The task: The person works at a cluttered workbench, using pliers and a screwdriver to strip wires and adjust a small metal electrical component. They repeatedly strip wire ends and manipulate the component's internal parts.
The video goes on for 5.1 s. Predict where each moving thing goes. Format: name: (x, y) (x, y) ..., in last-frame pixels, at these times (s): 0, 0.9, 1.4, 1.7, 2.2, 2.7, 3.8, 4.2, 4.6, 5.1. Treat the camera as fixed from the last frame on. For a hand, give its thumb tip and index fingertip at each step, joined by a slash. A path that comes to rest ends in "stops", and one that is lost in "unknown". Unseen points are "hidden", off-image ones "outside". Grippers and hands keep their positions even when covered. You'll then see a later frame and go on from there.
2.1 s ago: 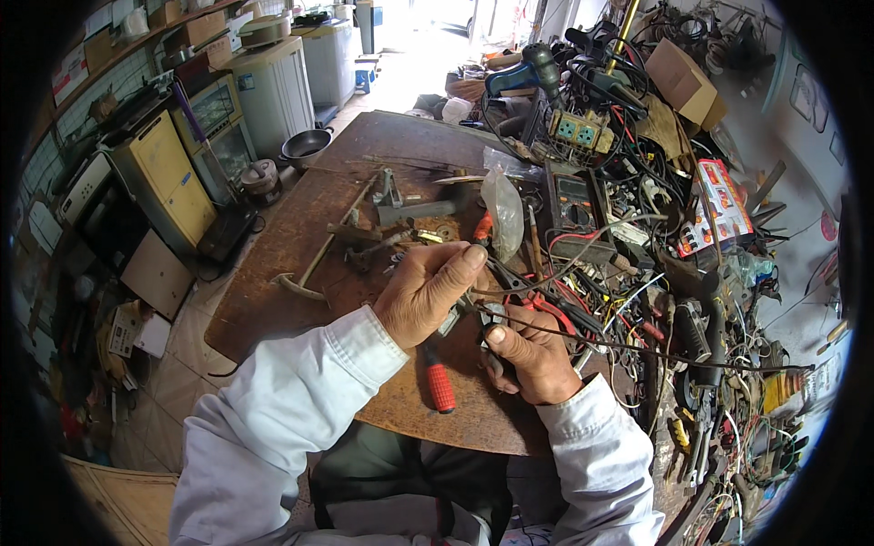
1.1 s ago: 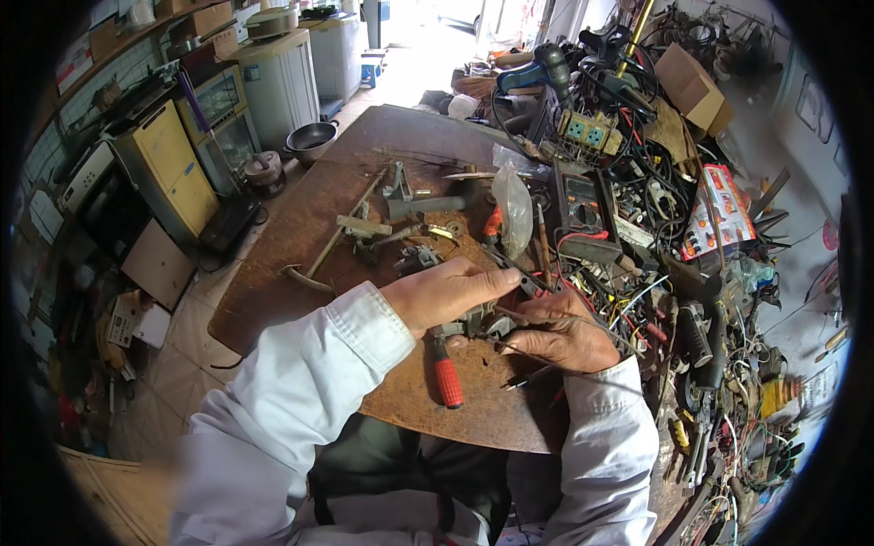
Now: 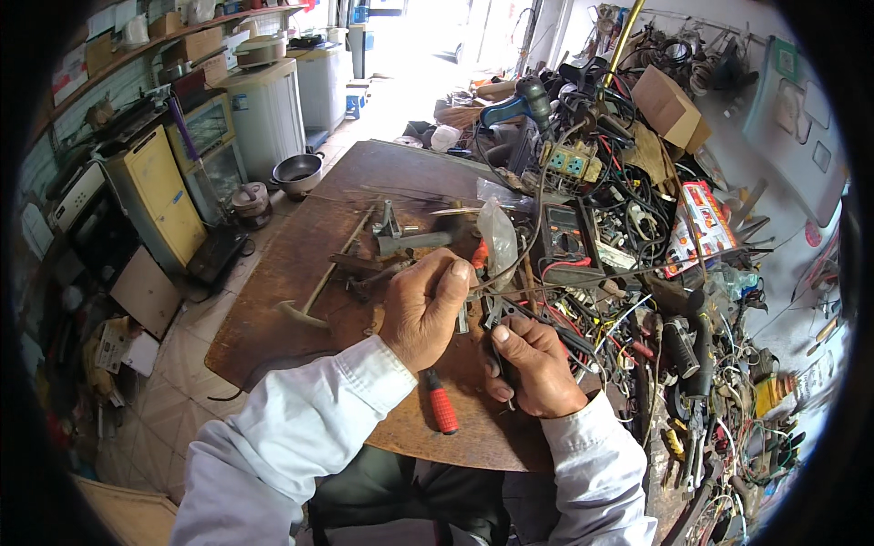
adjustable wrench: (500, 348) (493, 351) (501, 361) (516, 349) (514, 358) (508, 330) hidden hidden hidden hidden
metal valve body with wire lead: (462, 311) hidden hidden (469, 333) (455, 365) (461, 311) hidden hidden hidden (467, 331)
thin copper tube: (580, 284) (610, 303) (627, 315) (613, 341) (623, 397) (575, 277) (592, 312) (596, 314) (601, 317) (606, 320)
small slotted metal bracket: hidden (601, 68) (626, 99) hidden hidden hidden hidden hidden (621, 177) hidden
left hand: (463, 266)/(466, 284) (478, 290)/(471, 285) (481, 312)/(474, 309) (477, 282)/(482, 313) (501, 318)/(492, 363) (465, 261)/(465, 294) (501, 304)/(477, 312) (495, 313)/(479, 309) (502, 327)/(486, 317) (481, 283)/(473, 317)
right hand: (498, 325)/(491, 348) (509, 322)/(481, 348) (512, 326)/(487, 355) (507, 346)/(498, 365) (501, 385)/(511, 355) (510, 328)/(528, 317) (511, 316)/(501, 324) (501, 316)/(493, 332) (501, 315)/(493, 321) (494, 334)/(493, 335)

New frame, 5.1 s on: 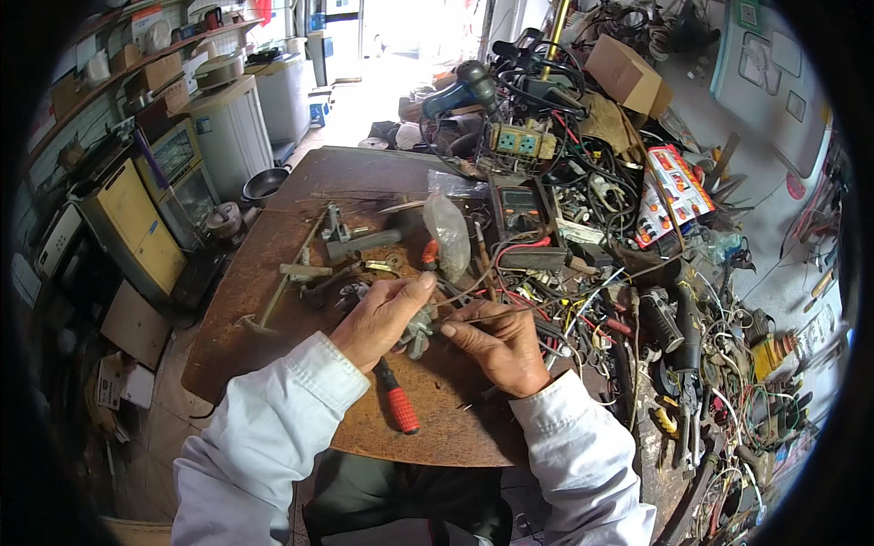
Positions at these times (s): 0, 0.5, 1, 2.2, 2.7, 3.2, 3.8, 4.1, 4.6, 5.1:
thin copper tube: (567, 300) (565, 298) (558, 299) (561, 313) (555, 339) (557, 317) (551, 313) (544, 291) (548, 294) (556, 304)
small slotted metal bracket: hidden hidden hidden (536, 179) (557, 209) hidden hidden hidden hidden (536, 176)
left hand: (425, 277)/(426, 312) (436, 286)/(425, 311) (437, 289)/(430, 307) (437, 293)/(421, 302) (439, 293)/(421, 316) (456, 323)/(436, 311) (441, 296)/(422, 312) (455, 322)/(435, 311) (440, 288)/(428, 309) (447, 304)/(426, 309)
right hand: (447, 328)/(447, 329) (455, 326)/(449, 322) (457, 321)/(453, 325) (461, 316)/(452, 314) (447, 336)/(447, 333) (460, 318)/(450, 316) (450, 325)/(446, 326) (456, 316)/(450, 320) (449, 323)/(446, 325) (450, 322)/(449, 322)

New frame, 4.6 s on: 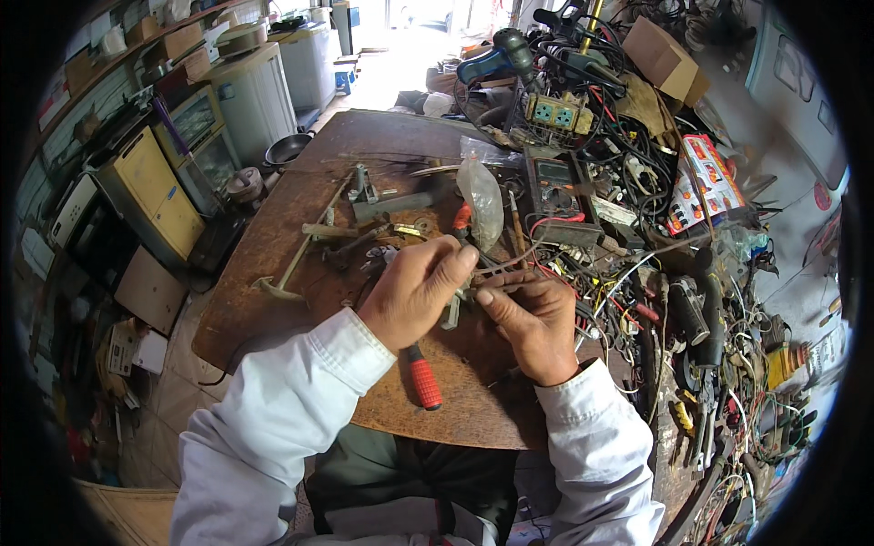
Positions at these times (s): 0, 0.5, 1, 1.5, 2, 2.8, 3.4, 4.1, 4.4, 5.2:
metal valve body with wire lead: (453, 300) (458, 309) (459, 301) (455, 300) (449, 300) (446, 302) (446, 304) (444, 303) (433, 292) (409, 255)
thin copper tube: (587, 270) (595, 281) (602, 289) (598, 293) (597, 302) (599, 297) (591, 286) (594, 299) (596, 276) (576, 250)
left hand: (476, 255)/(460, 278) (482, 273)/(459, 277) (475, 257)/(454, 275) (474, 257)/(452, 274) (469, 247)/(451, 273) (467, 251)/(450, 285) (471, 253)/(453, 287) (467, 252)/(447, 276) (455, 247)/(437, 270) (442, 231)/(422, 243)
right hand: (482, 293)/(478, 295) (483, 293)/(481, 293) (486, 289)/(483, 295) (507, 275)/(487, 280) (493, 299)/(483, 291) (488, 313)/(475, 294) (488, 310)/(476, 292) (507, 277)/(490, 297) (528, 270)/(524, 287) (597, 238)/(591, 256)

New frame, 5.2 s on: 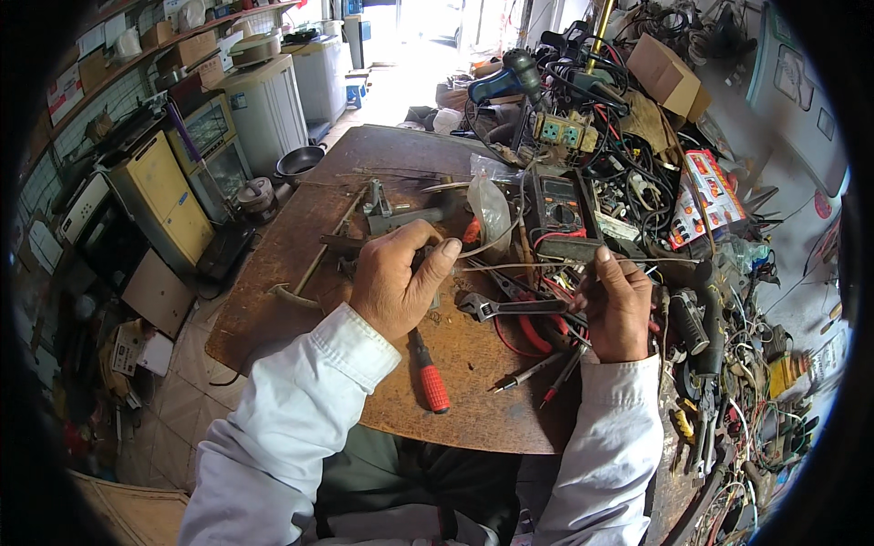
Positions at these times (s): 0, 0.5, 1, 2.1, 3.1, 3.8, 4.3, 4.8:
metal valve body with wire lead: (423, 266) (423, 263) (423, 264) (392, 254) (399, 233) (422, 267) (395, 282) (381, 266)
thin copper tube: (580, 263) (575, 263) (575, 267) (519, 236) hidden hidden hidden hidden
small slotted metal bracket: hidden hidden hidden (440, 91) hidden hidden (624, 222) (632, 230)
clear plastic bag of parts: (489, 214) (489, 214) (489, 214) (489, 214) (477, 207) (526, 203) stops
left hand: (456, 244)/(436, 255) (459, 244)/(435, 255) (457, 245)/(436, 254) (370, 182)/(374, 211) (378, 191)/(402, 226) (422, 235)/(426, 255) (402, 240)/(410, 267) (375, 212)/(396, 243)
right hand: (601, 252)/(595, 269) (601, 259)/(596, 266) (607, 256)/(600, 270) (574, 234)/(555, 238) (490, 167)/(479, 174) (516, 280)/(521, 274) (648, 230)/(632, 221) (641, 242)/(629, 217)

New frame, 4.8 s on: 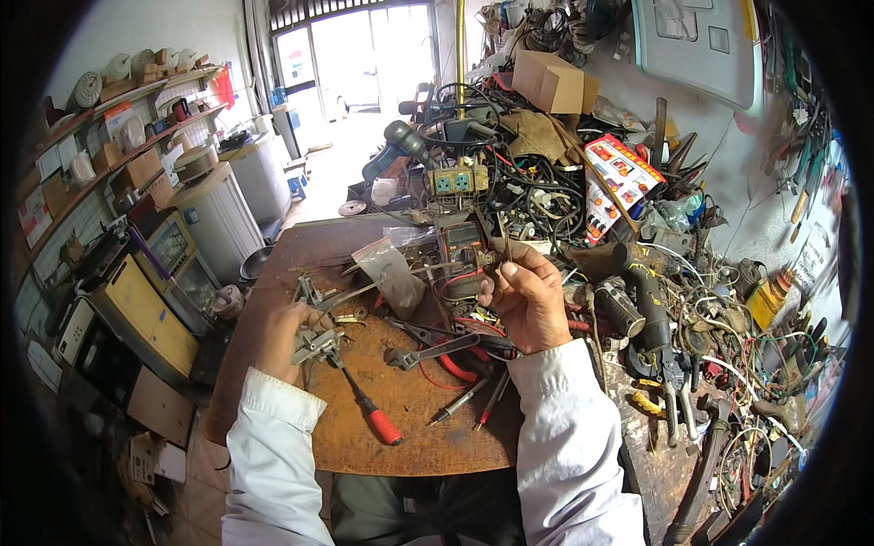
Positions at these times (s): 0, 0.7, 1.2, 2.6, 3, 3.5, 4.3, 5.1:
small slotted metal bracket: (500, 254) (494, 257) (473, 266) (471, 315) (449, 304) (405, 283) (439, 299) (356, 282)
black-handled screwdriver: hidden hidden hidden hidden (503, 352) (517, 362) (509, 341) (557, 409)
left hand: (299, 303)/(321, 323) (316, 306)/(326, 318) (494, 286)/(476, 242) (477, 315)/(472, 294) (461, 325)/(452, 302) (421, 304)/(429, 279) (449, 311)/(469, 298) (343, 267)/(374, 254)
right hand: (510, 262)/(497, 243) (497, 262)/(489, 248) (475, 286)/(472, 249) (503, 301)/(499, 292) (510, 364)/(510, 353) (509, 368)/(509, 358) (527, 346)/(527, 336) (549, 424)/(548, 422)

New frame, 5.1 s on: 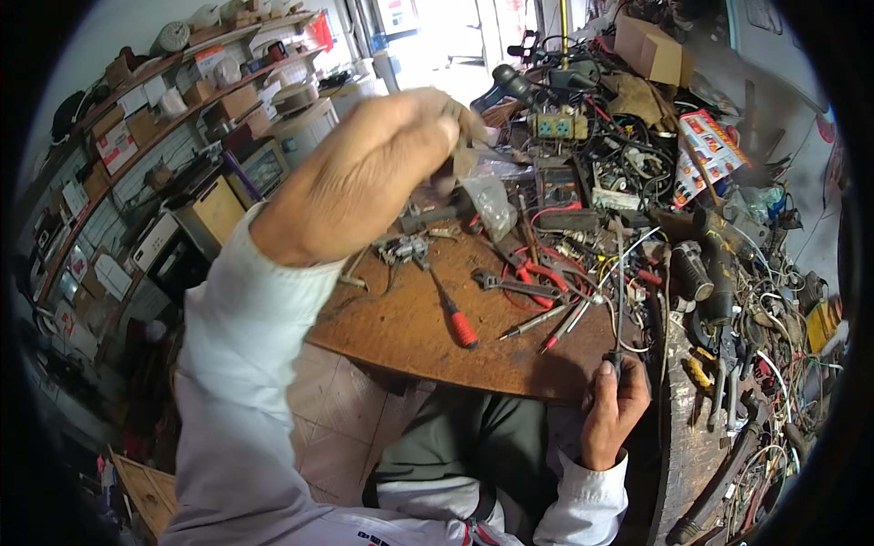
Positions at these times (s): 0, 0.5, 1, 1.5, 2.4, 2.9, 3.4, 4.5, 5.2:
small slotted metal bracket: (462, 153) (431, 338) (425, 331) (422, 332) (421, 333) (423, 336) stops
black-handled screwdriver: (615, 352) (509, 420) (490, 422) (478, 425) (470, 416) (469, 416) (466, 422) (461, 422) (475, 420)
left hand: (456, 130)/(478, 139) (429, 324)/(444, 316) (426, 333)/(437, 316) (423, 336)/(435, 317) (423, 338)/(432, 322) (427, 351)/(427, 331) (430, 349)/(428, 334) (425, 350)/(422, 335) (431, 354)/(425, 343)
right hand: (604, 365)/(603, 364) (512, 448)/(516, 429) (497, 454)/(500, 429) (488, 453)/(487, 430) (482, 447)/(481, 422) (480, 450)/(481, 422) (475, 456)/(476, 429) (472, 461)/(469, 426) (494, 456)/(484, 426)

